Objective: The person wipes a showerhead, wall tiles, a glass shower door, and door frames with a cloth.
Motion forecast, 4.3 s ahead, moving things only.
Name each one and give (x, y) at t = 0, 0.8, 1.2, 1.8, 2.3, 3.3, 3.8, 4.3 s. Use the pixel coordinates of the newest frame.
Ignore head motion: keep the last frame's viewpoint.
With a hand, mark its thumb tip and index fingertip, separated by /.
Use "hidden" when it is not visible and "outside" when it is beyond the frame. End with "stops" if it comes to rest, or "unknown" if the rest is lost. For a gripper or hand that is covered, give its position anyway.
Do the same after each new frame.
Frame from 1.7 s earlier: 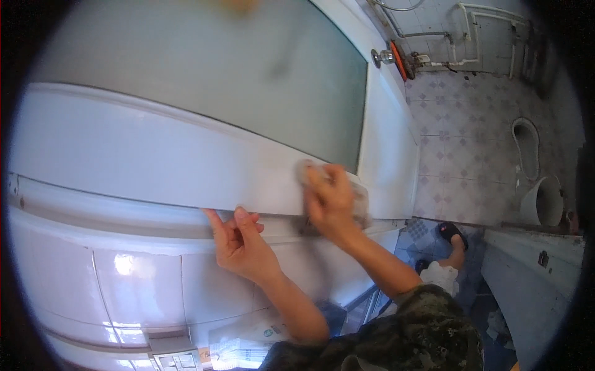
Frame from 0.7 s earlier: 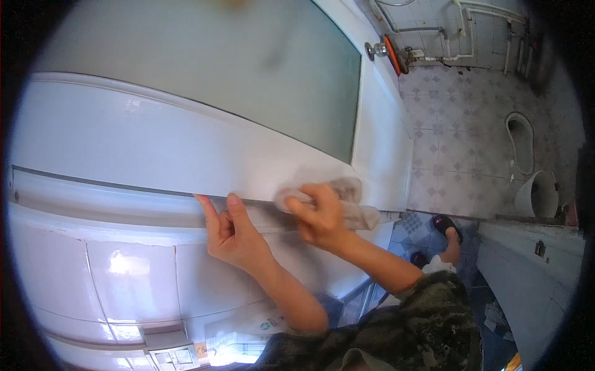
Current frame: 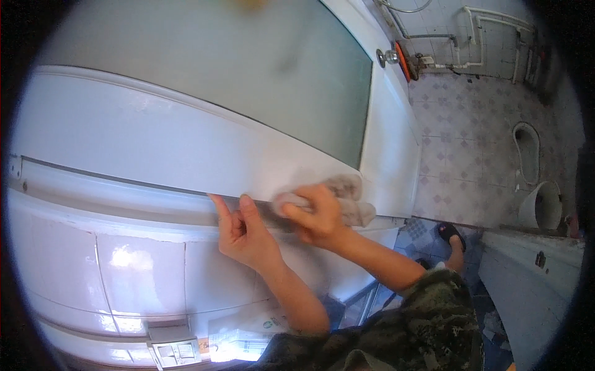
grey-white cleaning cloth: (330, 199) (324, 198) (324, 197) (330, 204) (350, 196) (385, 167) (373, 188) (387, 177)
left hand: (241, 199)/(211, 193) (249, 199)/(214, 192) (249, 198)/(213, 191) (249, 199)/(216, 192) (244, 199)/(212, 194) (232, 208)/(201, 213) (229, 217)/(200, 226) (233, 220)/(204, 229)
right hand: (297, 218)/(286, 205) (294, 191)/(310, 176) (293, 191)/(311, 178) (290, 201)/(300, 180) (315, 181)/(315, 172) (362, 131)/(365, 126) (362, 154)/(366, 144) (360, 173)/(361, 163)

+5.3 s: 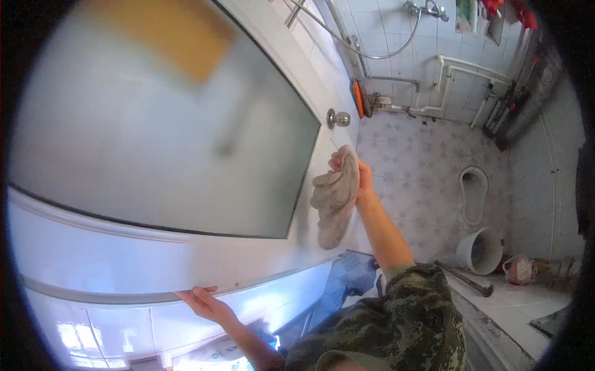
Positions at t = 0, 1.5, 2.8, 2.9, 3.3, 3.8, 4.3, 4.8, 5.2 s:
grey-white cleaning cloth: (336, 195) (292, 217) (245, 108) (235, 107) (230, 126) (239, 117) (238, 87) (254, 81) (249, 81)
left hand: (191, 289)/(173, 285) (196, 282)/(176, 285) (207, 282)/(182, 284) (207, 284)/(184, 285) (206, 280)/(178, 289) (237, 238)/(224, 225) (230, 185)/(212, 173) (207, 181)/(189, 163) (202, 175)/(186, 160)
right hand: (351, 154)/(344, 156) (266, 202)/(264, 184) (206, 74)/(190, 54) (186, 110)/(165, 95) (184, 130)/(169, 115) (209, 63)/(208, 50) (207, 74)/(186, 53) (219, 86)/(197, 76) (218, 83)/(196, 76)

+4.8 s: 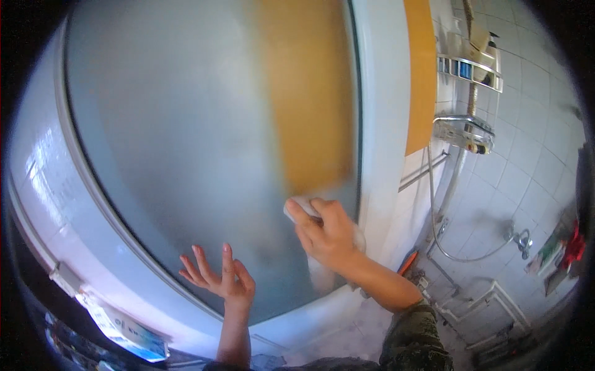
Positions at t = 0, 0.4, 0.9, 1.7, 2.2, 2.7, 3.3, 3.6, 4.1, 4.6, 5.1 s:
grey-white cleaning cloth: (324, 247) (321, 242) (316, 227) (316, 239) (317, 249) (329, 238) (332, 240) (324, 140) (320, 188) (334, 156) (327, 197)
right hand: (300, 216)/(289, 201) (302, 212)/(289, 197) (297, 193)/(290, 171) (295, 199)/(293, 191) (305, 193)/(303, 184) (314, 177)/(320, 166) (303, 206)/(304, 199) (290, 26)/(298, 24) (294, 110)/(295, 103) (282, 91)/(283, 84) (297, 107)/(299, 107)

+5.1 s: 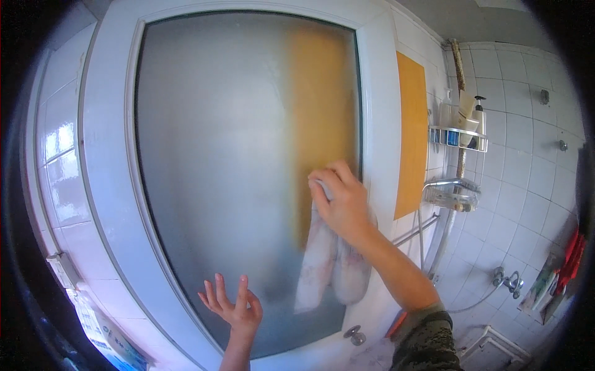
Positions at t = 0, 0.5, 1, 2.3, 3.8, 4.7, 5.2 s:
grey-white cleaning cloth: (332, 246) (335, 279) (326, 293) (319, 346) (324, 274) (324, 277) (324, 283)
left hand: (241, 292)/(243, 276) (240, 294)/(243, 276) (240, 293)/(243, 276) (307, 317)/(312, 317) (262, 295)/(250, 278) stops
right hand: (315, 177)/(317, 177) (300, 264)/(295, 261) (301, 267)/(297, 265) (342, 347)/(340, 344) (322, 261)/(309, 244) (324, 259)/(310, 241) (324, 265)/(309, 247)

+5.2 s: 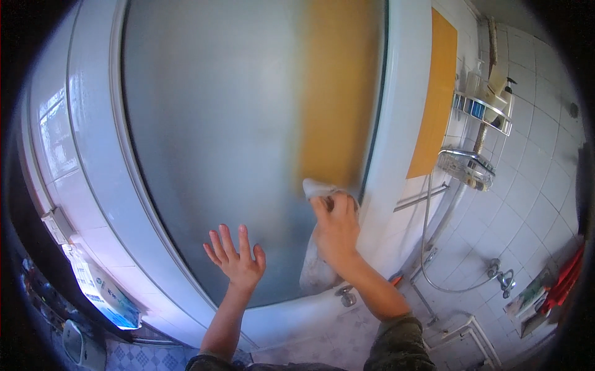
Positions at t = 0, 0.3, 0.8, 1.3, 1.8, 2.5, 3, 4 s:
grey-white cleaning cloth: (323, 237) (328, 235) (332, 242) (335, 234) (338, 231) (334, 238) (301, 241) (295, 248)
right hand: (324, 216)/(311, 194) (332, 216)/(324, 192) (333, 218)/(327, 196) (335, 211)/(332, 187) (335, 210)/(335, 185) (332, 216)/(331, 192) (287, 218)/(272, 197) (298, 231)/(281, 207)

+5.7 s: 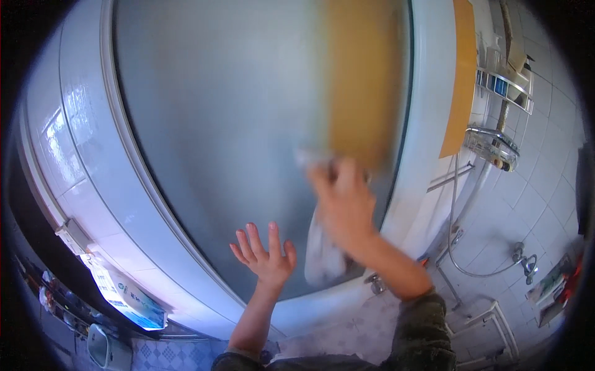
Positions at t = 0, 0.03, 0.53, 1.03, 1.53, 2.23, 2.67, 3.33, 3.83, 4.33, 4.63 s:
grey-white cleaning cloth: (327, 223) (327, 213) (323, 258) (341, 286) (336, 304) (359, 291) (357, 164) (315, 185) (259, 122) (262, 148) (273, 108)
left hand: (283, 241)/(270, 223) (281, 242)/(268, 223) (280, 241)/(270, 222) (322, 271)/(314, 241) (334, 275)/(338, 270) (306, 271)/(307, 257) (214, 268)/(213, 253) (192, 257)/(185, 240) (192, 257)/(185, 239) (197, 257)/(189, 238) (197, 256)/(189, 236)
right hand: (325, 188)/(308, 165) (327, 169)/(309, 142) (322, 245)/(307, 232) (374, 251)/(346, 216) (366, 307)/(352, 293) (376, 284)/(375, 267) (349, 163)/(385, 136) (312, 185)/(328, 165) (246, 128)/(258, 91) (237, 153)/(292, 107) (238, 100)/(324, 60)

